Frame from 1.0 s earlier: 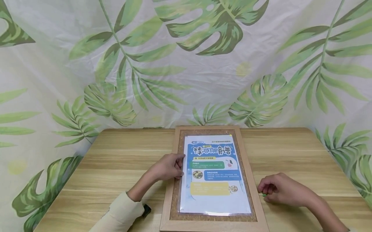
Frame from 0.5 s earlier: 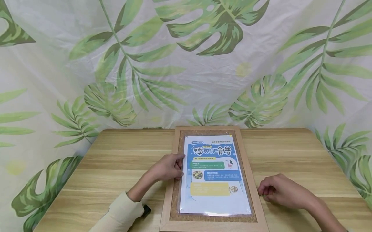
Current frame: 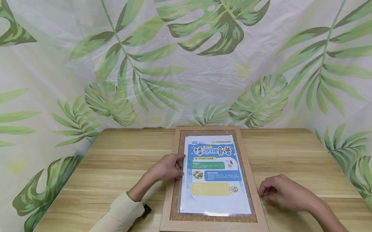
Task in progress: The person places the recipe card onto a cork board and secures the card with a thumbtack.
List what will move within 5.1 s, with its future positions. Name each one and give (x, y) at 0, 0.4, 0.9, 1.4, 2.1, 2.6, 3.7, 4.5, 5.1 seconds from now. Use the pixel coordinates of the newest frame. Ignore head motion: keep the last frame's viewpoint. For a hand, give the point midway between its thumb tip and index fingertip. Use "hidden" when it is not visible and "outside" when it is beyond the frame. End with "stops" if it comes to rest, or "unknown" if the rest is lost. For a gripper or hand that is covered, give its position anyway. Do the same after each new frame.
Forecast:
right hand: (255, 196) (251, 196) (237, 196) (226, 194) (208, 194) (196, 196) (174, 205) stops

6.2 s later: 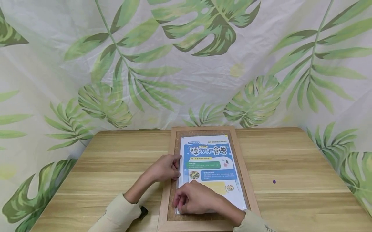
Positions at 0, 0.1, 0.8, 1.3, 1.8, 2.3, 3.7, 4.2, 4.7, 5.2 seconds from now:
right hand: (173, 207) (172, 207) (172, 208) (171, 208) (176, 206) (190, 202) (222, 197) (233, 193) (244, 190) (257, 183)

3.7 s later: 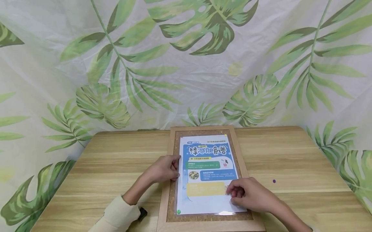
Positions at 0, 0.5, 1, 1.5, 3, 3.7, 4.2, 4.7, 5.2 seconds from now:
right hand: (221, 197) (232, 193) (244, 190) (257, 183) (263, 179) (261, 181) (253, 185) (243, 191) (236, 202)

